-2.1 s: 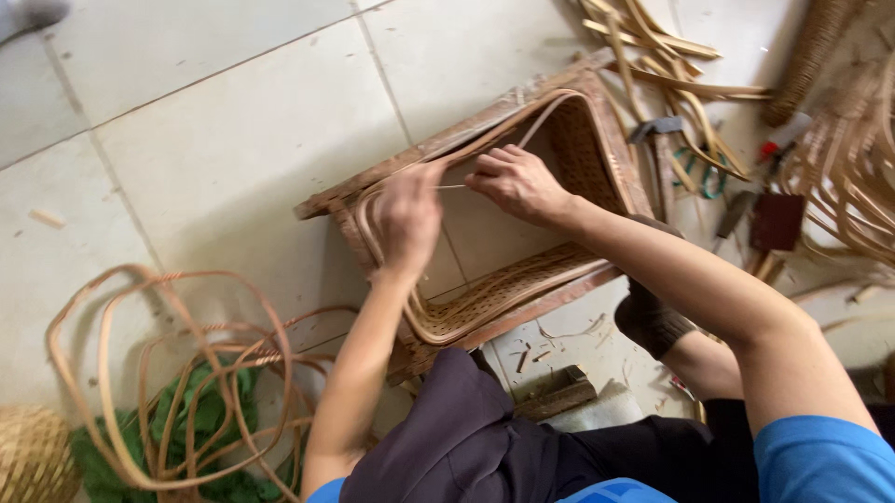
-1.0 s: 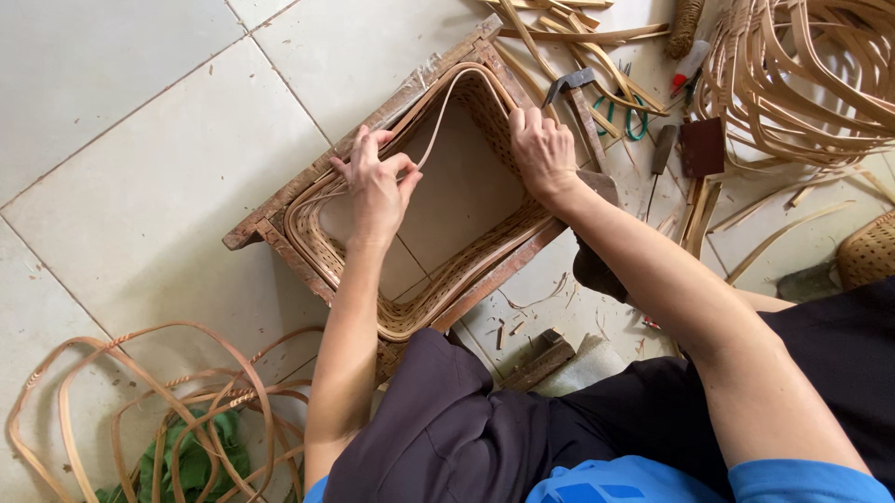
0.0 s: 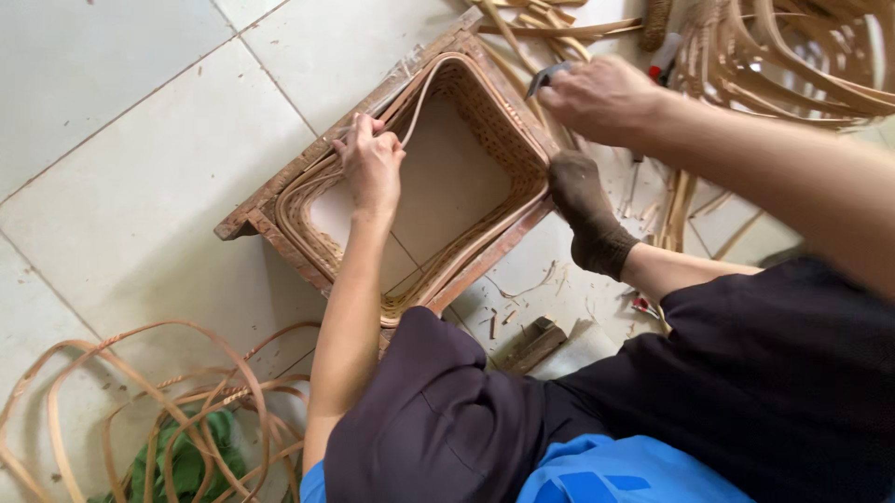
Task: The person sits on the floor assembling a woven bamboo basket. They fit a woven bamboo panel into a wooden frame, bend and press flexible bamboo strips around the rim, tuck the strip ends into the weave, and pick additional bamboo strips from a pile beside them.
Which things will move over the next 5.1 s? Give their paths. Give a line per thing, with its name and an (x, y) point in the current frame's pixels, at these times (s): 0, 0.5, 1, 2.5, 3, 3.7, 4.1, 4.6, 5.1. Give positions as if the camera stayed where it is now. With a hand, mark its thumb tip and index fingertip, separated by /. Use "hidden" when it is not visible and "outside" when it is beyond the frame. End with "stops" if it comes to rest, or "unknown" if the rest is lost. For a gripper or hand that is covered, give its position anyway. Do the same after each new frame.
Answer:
bamboo rim hoop: (413, 189) (416, 193) (415, 210) (411, 210) (405, 211) (412, 175) (411, 172) (405, 173) (396, 181)
left hand: (401, 154)/(397, 153) (403, 153)/(395, 134) (417, 145)/(358, 106) (416, 149)/(369, 113) (469, 255)/(452, 240) (423, 266)/(405, 221) (347, 286)/(344, 295) (393, 277)/(392, 257) (392, 244)/(385, 223)
right hand: (588, 123)/(581, 114) (557, 204)/(533, 186) (444, 295)/(440, 285) (451, 269)/(428, 258) (543, 202)/(544, 186) (438, 224)/(436, 220) (405, 244)/(401, 243) (422, 237)/(405, 228) (413, 238)/(397, 222)

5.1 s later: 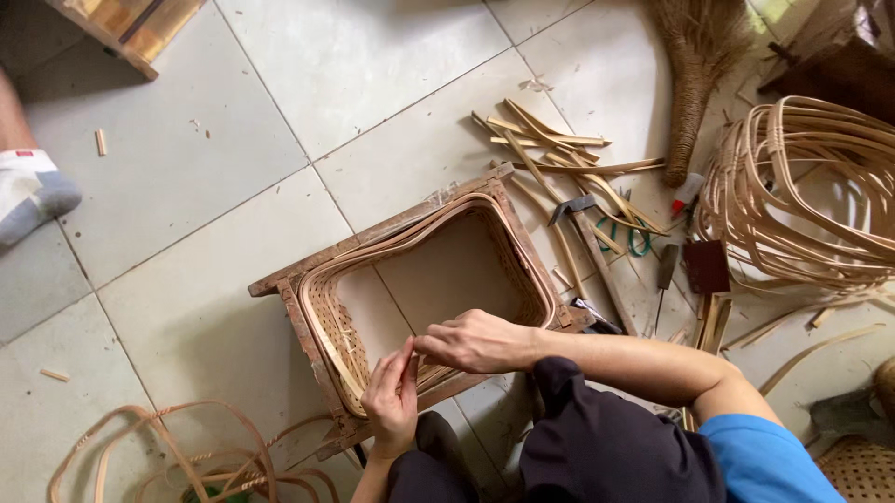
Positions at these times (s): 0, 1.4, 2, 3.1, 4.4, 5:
bamboo rim hoop: hidden hidden hidden hidden (871, 215) outside
left hand: (417, 360)/(412, 341) (376, 423)/(367, 423) (364, 425)/(369, 420) (415, 385)/(417, 367) (429, 395)/(438, 382) (446, 385)/(453, 369)
right hand: (436, 359)/(423, 342) (391, 427)/(402, 393) (490, 284)/(476, 267) unknown

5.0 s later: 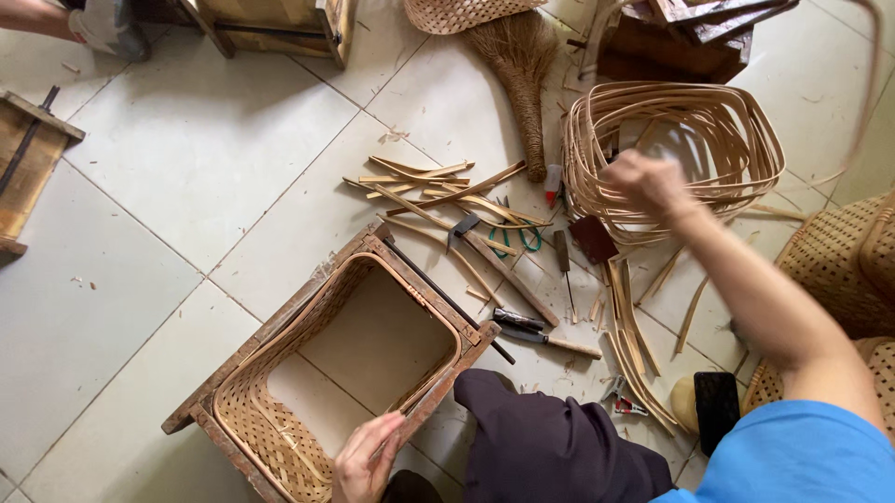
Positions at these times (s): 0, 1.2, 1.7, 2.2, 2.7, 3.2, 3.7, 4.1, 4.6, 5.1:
bamboo rim hoop: (727, 84) (366, 321) (375, 325) (375, 321) (366, 321) (349, 318) (356, 320) (349, 335) (342, 334) (351, 336)
left hand: (392, 430)/(395, 412) (345, 454)/(337, 447) (352, 457)/(341, 452) (353, 453)/(339, 451) (350, 459)/(336, 458) (377, 470)/(337, 460) (378, 472)/(343, 460) (377, 476)/(347, 467) stops
right hand: (603, 184)/(594, 176) (402, 411)/(366, 420) (414, 422)/(374, 426) (415, 416)/(374, 423) (397, 421)/(363, 432) (383, 417)/(372, 425) (387, 418)/(373, 423) (396, 226)/(403, 222) (394, 226)/(394, 228) (444, 285)/(415, 267)

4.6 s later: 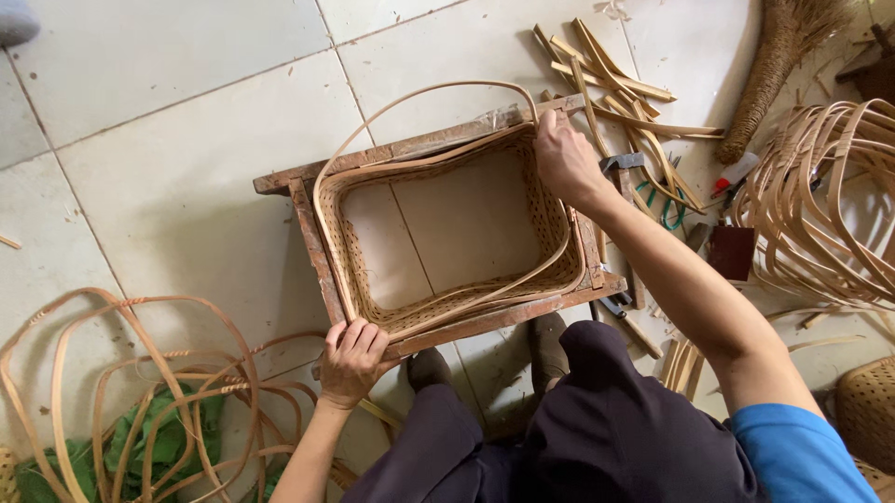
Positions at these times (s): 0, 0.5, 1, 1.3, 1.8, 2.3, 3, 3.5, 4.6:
bamboo rim hoop: (441, 210) (446, 216) (449, 227) (450, 219) (461, 231) (450, 226) (456, 247) (445, 261) (452, 260)
left hand: (405, 356)/(382, 334) (406, 353)/(382, 334) (408, 356)/(380, 336) (412, 346)/(385, 325) (432, 351)/(406, 337) (418, 337)/(404, 332) (420, 362)/(401, 355) (413, 369)/(393, 358) (338, 265)/(322, 259)
right hand: (555, 132)/(551, 134) (572, 226)/(558, 191) (578, 299)/(559, 279) (574, 289)/(559, 270) (582, 284)/(563, 267) (553, 286)/(544, 266) (592, 256)/(580, 239) (437, 176)/(419, 167) (483, 163)/(462, 149)

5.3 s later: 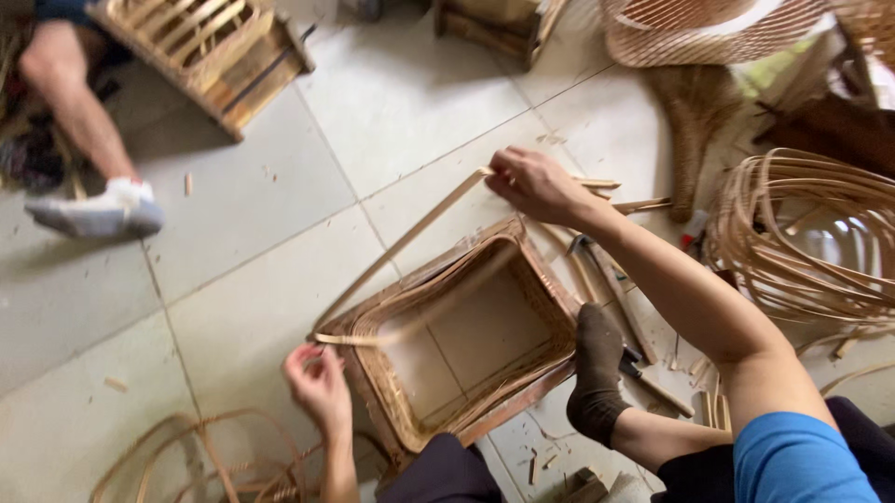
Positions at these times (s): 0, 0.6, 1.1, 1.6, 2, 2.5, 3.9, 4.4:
bamboo rim hoop: hidden hidden (850, 241) (864, 236) (530, 248) (492, 314) (470, 306) (469, 308)
left hand: (331, 351)/(313, 348) (431, 396)/(429, 383) (445, 416)/(450, 404) (442, 416)/(447, 405) (434, 407)/(430, 383) (448, 438)/(442, 428) (460, 463)/(429, 440) (457, 480)/(431, 443)
right hand: (495, 174)/(503, 176) (814, 98)/(806, 94) (803, 272)/(813, 261) (810, 236)/(806, 229) (540, 370)/(498, 362) (497, 420)/(466, 419) (474, 427)/(459, 427) (471, 423)/(455, 427)

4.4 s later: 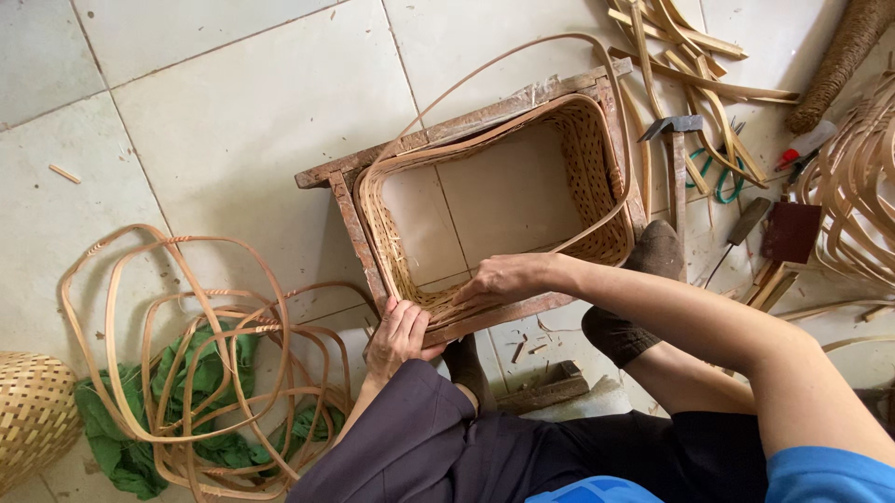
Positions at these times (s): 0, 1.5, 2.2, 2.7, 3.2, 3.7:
bamboo rim hoop: (496, 179) (480, 194) (492, 177) (497, 200) (498, 244) (498, 231)
rectangular wooden frame: (489, 212) (489, 212) (486, 213) (480, 219) (483, 237) (479, 228)
woven bamboo basket panel: (492, 211) (492, 211) (489, 213) (484, 221) (489, 243) (486, 233)
left hand: (442, 345)/(423, 310) (446, 343)/(424, 324) (439, 316)/(436, 306) (456, 349)/(442, 331) (442, 379)/(440, 376) (456, 384)/(444, 364)
right hand: (471, 303)/(452, 301) (594, 104)/(592, 98) (647, 224)/(649, 214) (667, 261)/(675, 256) (672, 296)/(683, 288) (685, 221)/(661, 249)

